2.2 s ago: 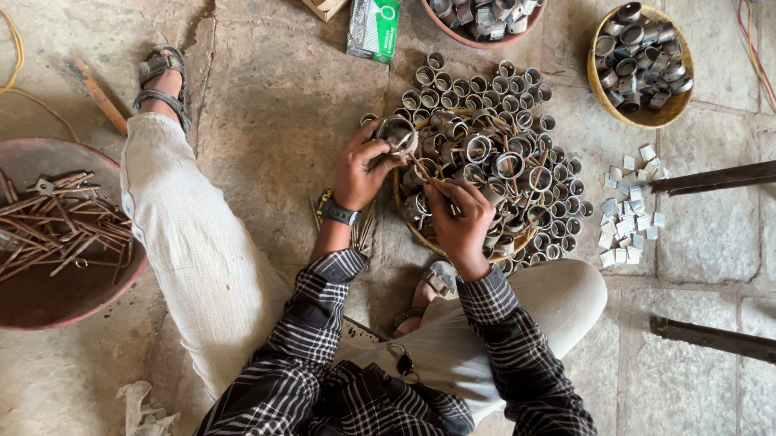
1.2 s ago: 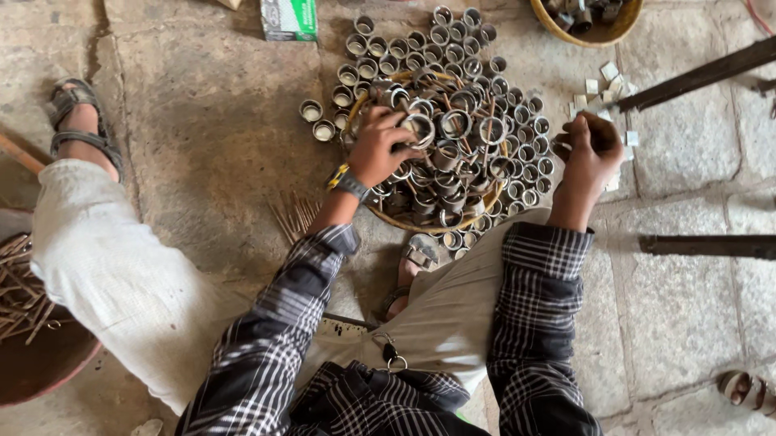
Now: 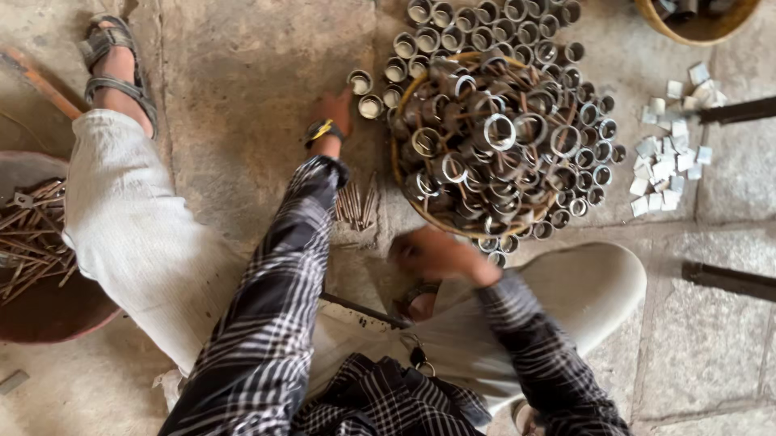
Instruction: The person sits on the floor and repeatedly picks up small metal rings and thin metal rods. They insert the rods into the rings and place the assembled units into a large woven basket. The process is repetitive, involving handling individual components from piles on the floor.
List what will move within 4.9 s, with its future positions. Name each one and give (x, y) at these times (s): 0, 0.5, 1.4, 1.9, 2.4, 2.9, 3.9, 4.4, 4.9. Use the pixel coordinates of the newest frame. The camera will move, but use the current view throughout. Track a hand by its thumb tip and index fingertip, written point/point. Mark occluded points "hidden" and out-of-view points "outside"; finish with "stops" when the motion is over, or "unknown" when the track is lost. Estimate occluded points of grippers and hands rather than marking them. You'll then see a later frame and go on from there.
short steel ring: (359, 82) (350, 113) (363, 131) (376, 139) (386, 149) (386, 149) (406, 163) (400, 169) (416, 184)
thin rusty metal rod: hidden hidden (406, 180) (411, 176) (410, 184) (410, 190) (423, 201) (405, 183) (415, 196)
left hand: (342, 106)/(348, 88) (354, 124)/(347, 113) (358, 141)/(358, 135) (372, 149)/(371, 134) (387, 167)/(378, 154) (384, 168)/(381, 158) (392, 184)/(401, 171) (386, 189)/(397, 178) (396, 200)/(415, 191)
right hand: (400, 260)/(394, 258) (361, 213)/(366, 214) (415, 193)/(405, 185) (420, 195)/(415, 178) (422, 201)/(414, 182) (420, 209)/(420, 200) (422, 215)/(424, 193) (419, 211)/(418, 199) (431, 204)/(442, 206)

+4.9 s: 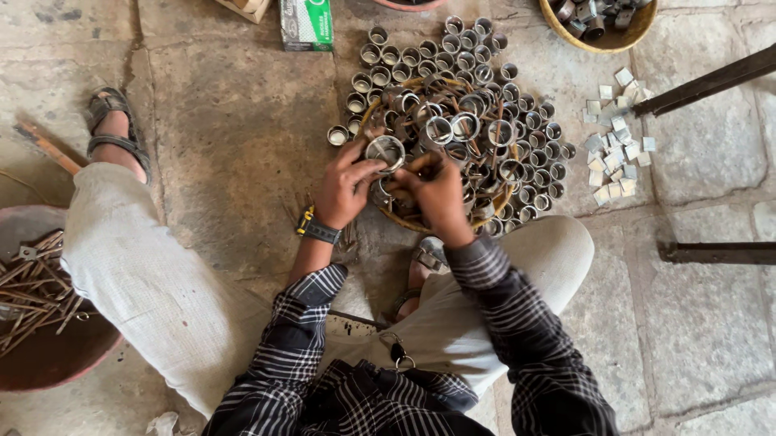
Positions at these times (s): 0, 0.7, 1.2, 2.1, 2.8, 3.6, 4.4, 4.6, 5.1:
short steel ring: (384, 154) (418, 189) (518, 163) (513, 165) (528, 166) (495, 181) hidden hidden hidden
thin rusty metal rod: (386, 166) (417, 186) (518, 169) (515, 167) hidden hidden hidden hidden hidden
short steel ring: (338, 136) (338, 136) (338, 136) (338, 136) (338, 136) (338, 136) (338, 136) (338, 136) (312, 132)
left hand: (372, 175)/(385, 161) (397, 202)/(415, 197) (368, 148)/(342, 107) (340, 148)/(338, 144) (339, 151)/(338, 150) (335, 151)/(333, 153) (337, 150)/(335, 137) (340, 135)/(336, 133) (320, 140)/(304, 139)
right hand: (401, 169)/(411, 169) (437, 201)/(438, 190) (526, 173)/(528, 172) (519, 175)/(528, 171) (532, 179)/(548, 179) (485, 181)/(493, 185) (343, 212)/(346, 210) (350, 210)/(354, 211) (340, 233)/(352, 229)

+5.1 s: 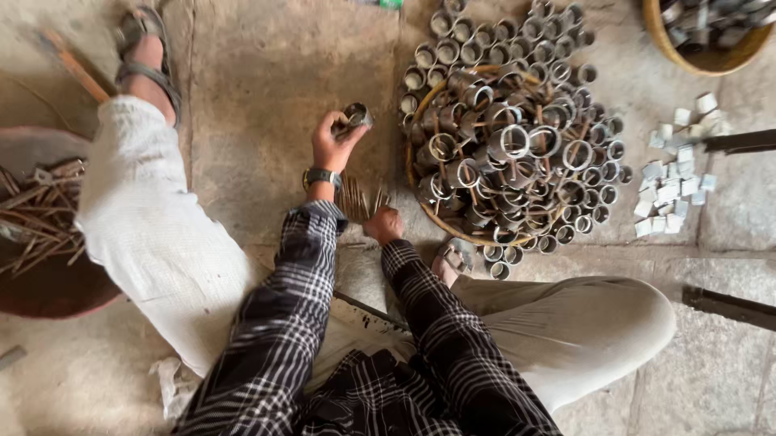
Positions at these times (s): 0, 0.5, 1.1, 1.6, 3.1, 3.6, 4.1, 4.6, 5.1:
short steel ring: (355, 116) (357, 142) (357, 151) (355, 152) (386, 162) (410, 173) (423, 188) (422, 187) (443, 201)
thin rusty metal rod: hidden hidden hidden (385, 221) (430, 217) (443, 230) (447, 232) (439, 218) (435, 192)
left hand: (362, 126)/(345, 122) (366, 155)/(357, 153) (362, 162)/(350, 155) (363, 165)/(351, 156) (395, 179)/(384, 166) (414, 193)/(405, 178) (425, 210)/(424, 194) (421, 206)/(420, 191) (434, 218)/(436, 210)
right hand: (362, 224)/(374, 221) (362, 228)/(374, 227) (348, 232)/(375, 228) (379, 223)/(385, 217) (463, 254)/(459, 245) (466, 255)/(460, 246) (466, 258)/(462, 245) (463, 249)/(459, 240) (460, 245)/(457, 236)

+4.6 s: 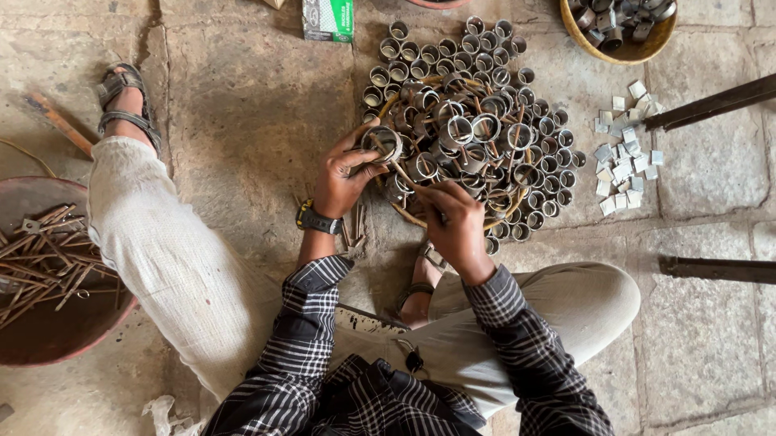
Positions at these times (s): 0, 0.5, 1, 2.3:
short steel ring: (382, 144) (402, 157) (448, 181) (543, 173)
thin rusty metal rod: (401, 172) (395, 150) (445, 164) hidden
left hand: (386, 167)/(382, 152) (399, 179)/(399, 169) (434, 199)/(436, 155) (322, 165)/(316, 164)
right hand: (425, 197)/(421, 189) (421, 188)/(417, 181) (452, 183)/(452, 175) (535, 164)/(538, 169)

